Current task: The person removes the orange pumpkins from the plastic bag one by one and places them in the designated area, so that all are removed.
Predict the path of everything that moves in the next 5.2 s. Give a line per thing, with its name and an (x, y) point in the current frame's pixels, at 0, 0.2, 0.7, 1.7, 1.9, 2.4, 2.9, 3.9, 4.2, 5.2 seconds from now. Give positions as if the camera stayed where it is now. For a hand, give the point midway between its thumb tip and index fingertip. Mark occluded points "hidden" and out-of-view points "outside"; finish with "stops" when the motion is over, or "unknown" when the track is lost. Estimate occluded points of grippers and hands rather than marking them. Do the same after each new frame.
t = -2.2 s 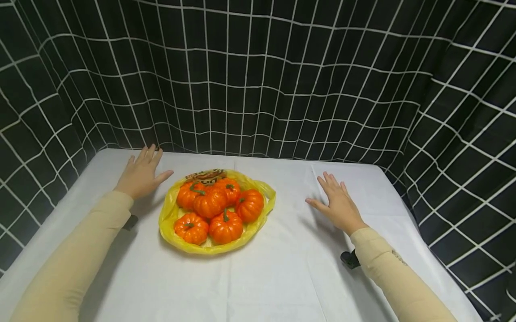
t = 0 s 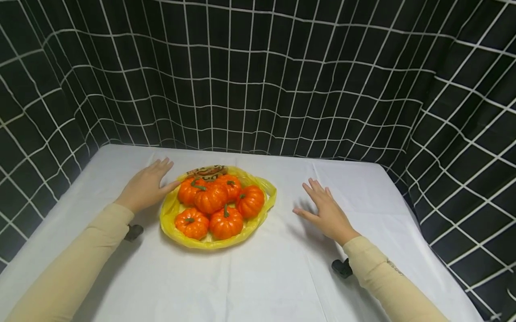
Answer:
left hand: (194, 172) (196, 173) (193, 174) (193, 179) (193, 180) stops

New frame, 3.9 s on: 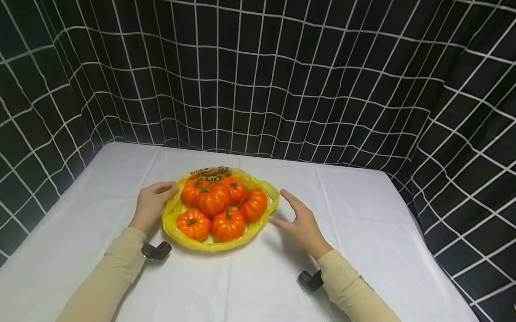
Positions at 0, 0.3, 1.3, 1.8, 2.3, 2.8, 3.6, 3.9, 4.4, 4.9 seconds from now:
small orange pumpkin: (253, 205) (253, 205) (253, 205) (253, 205) (252, 205) (251, 205) (257, 202) (260, 202) (269, 200) (280, 200)
right hand: (285, 201) (281, 200) (273, 201) (270, 199) (264, 198) (263, 198) (268, 196) (272, 196) (282, 195) (290, 196)

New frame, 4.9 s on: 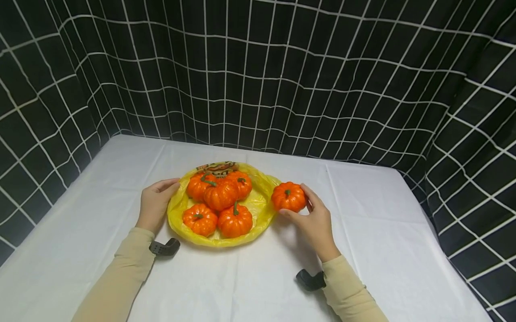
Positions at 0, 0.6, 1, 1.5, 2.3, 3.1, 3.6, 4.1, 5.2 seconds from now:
small orange pumpkin: (289, 198) (296, 197) (304, 196) (310, 195) (315, 200) stops
right hand: (299, 194) (307, 193) (313, 192) (320, 192) (326, 195) (327, 197) stops

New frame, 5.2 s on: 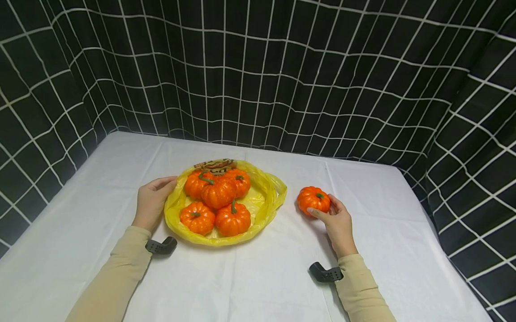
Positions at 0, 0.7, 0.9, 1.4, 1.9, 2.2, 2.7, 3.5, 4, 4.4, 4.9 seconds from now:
right hand: (326, 197) (325, 198) (326, 198) (327, 195) (329, 191) (327, 187) (314, 182) (290, 180) (275, 182) (264, 184) (252, 184)

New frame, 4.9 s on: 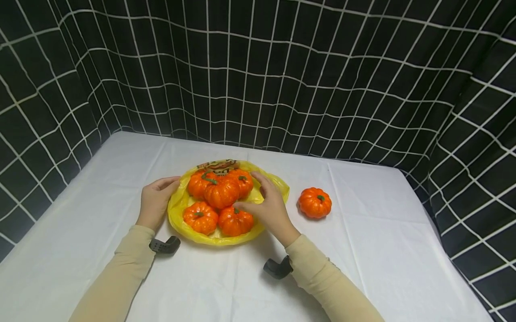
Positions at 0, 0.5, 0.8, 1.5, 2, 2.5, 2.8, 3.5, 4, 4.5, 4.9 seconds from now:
orange pumpkin with long stem: (221, 192) (221, 192) (221, 192) (221, 192) (221, 192) (221, 192) (221, 192) (220, 191) (226, 187) (235, 186) (242, 188)
right hand: (255, 185) (247, 186) (244, 186) (239, 186) (238, 186) (236, 186) (235, 186) (236, 185) (242, 182) (250, 182) (256, 183)

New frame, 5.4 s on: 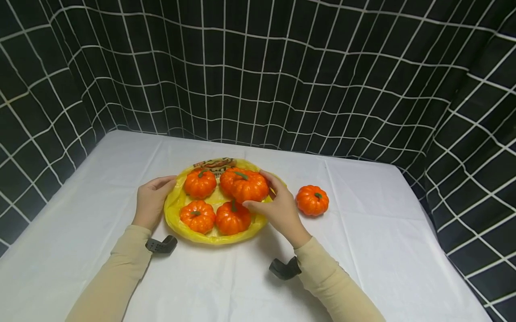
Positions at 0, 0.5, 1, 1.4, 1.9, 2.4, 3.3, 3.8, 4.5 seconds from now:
orange pumpkin with long stem: (250, 188) (260, 189) (270, 191) (283, 190) (297, 190) (315, 191) (345, 193) (356, 195) (361, 199)
right hand: (264, 183) (272, 185) (283, 187) (294, 186) (309, 187) (325, 187) (352, 188) (363, 189) (367, 193)

